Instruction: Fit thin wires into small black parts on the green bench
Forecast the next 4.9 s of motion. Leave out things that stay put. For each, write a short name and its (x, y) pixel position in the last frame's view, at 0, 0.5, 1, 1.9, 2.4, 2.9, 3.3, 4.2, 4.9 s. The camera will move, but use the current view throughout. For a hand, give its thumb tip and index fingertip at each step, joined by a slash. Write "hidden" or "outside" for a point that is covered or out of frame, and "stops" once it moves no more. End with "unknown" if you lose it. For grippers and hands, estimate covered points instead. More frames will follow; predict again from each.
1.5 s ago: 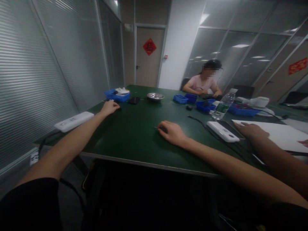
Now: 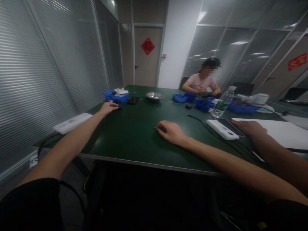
small black part: (119, 108) (129, 111) (150, 129) (153, 130) (154, 129) (146, 123) (118, 109) hidden hidden
small black part: hidden hidden hidden hidden hidden hidden hidden (119, 110) (140, 119)
left hand: (119, 108)/(119, 106) (127, 111)/(129, 110) (148, 128)/(151, 127) (151, 131)/(154, 129) (151, 130)/(155, 127) (144, 123)/(146, 122) (118, 109)/(118, 108) (118, 110)/(119, 109) (139, 120)/(140, 119)

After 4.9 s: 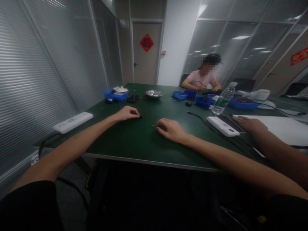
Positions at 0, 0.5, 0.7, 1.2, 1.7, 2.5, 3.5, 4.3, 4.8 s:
small black part: (141, 117) (150, 125) (151, 126) (153, 127) (143, 116) (123, 108) hidden hidden hidden
small black part: hidden hidden hidden hidden hidden hidden (143, 119) (151, 125) (151, 126)
left hand: (139, 118)/(140, 117) (148, 126)/(151, 125) (149, 127)/(152, 125) (150, 128)/(155, 126) (140, 116)/(143, 114) (122, 109)/(122, 106) (141, 119)/(143, 118) (149, 126)/(152, 125) (150, 127)/(153, 125)

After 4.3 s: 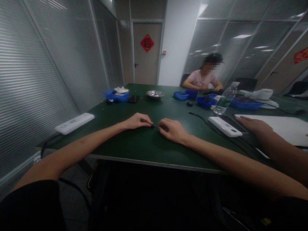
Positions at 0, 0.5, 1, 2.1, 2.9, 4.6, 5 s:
small black part: hidden hidden hidden hidden hidden (128, 111) (152, 126)
left hand: (150, 127)/(153, 125) (151, 128)/(154, 126) (152, 130)/(155, 127) (151, 129)/(155, 126) (151, 129)/(153, 127) (128, 111)/(127, 110) (149, 127)/(151, 125)

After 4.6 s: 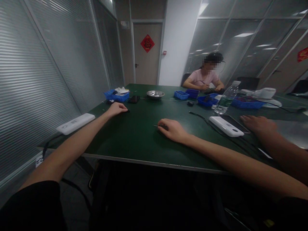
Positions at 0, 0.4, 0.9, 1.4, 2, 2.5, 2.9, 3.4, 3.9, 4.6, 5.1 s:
small black part: (128, 111) (152, 126) (153, 129) (154, 128) (133, 112) hidden hidden hidden hidden hidden hidden
small black part: hidden hidden hidden hidden hidden hidden hidden (147, 121) (152, 126) (152, 127) (154, 128)
left hand: (128, 111)/(127, 110) (149, 127)/(151, 124) (152, 128)/(153, 126) (152, 129)/(155, 126) (132, 113)/(134, 111) (119, 108)/(119, 107) (119, 109)/(119, 109) (145, 122)/(146, 120) (150, 127)/(151, 125) (151, 127)/(153, 126) (152, 129)/(155, 126)

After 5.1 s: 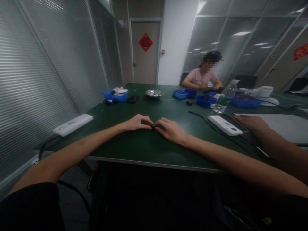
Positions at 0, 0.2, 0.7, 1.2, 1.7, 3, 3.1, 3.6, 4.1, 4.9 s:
small black part: (153, 128) (153, 127) (152, 130) (132, 112) hidden hidden hidden hidden hidden hidden
small black part: hidden hidden hidden hidden hidden (141, 120) (147, 125) (150, 128) (152, 128) (130, 111)
left hand: (151, 129)/(154, 126) (151, 127)/(153, 126) (150, 131)/(154, 130) (131, 114)/(132, 111) (120, 110)/(120, 108) (140, 120)/(141, 117) (145, 125)/(147, 122) (149, 130)/(150, 127) (150, 131)/(154, 126) (129, 112)/(129, 110)

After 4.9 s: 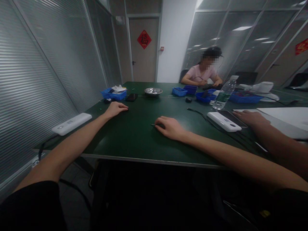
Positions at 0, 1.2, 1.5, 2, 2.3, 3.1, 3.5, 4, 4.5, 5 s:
small black part: hidden (146, 120) (149, 123) (150, 125) (152, 126) (132, 109) (114, 106) hidden hidden hidden
small black part: hidden hidden hidden hidden hidden hidden hidden (117, 106) (147, 121) (151, 125)
left hand: (128, 110)/(128, 108) (143, 121)/(146, 118) (147, 124)/(150, 123) (148, 126)/(151, 124) (149, 127)/(154, 123) (130, 110)/(132, 108) (113, 106)/(114, 105) (118, 107)/(117, 106) (145, 121)/(148, 119) (149, 126)/(152, 124)

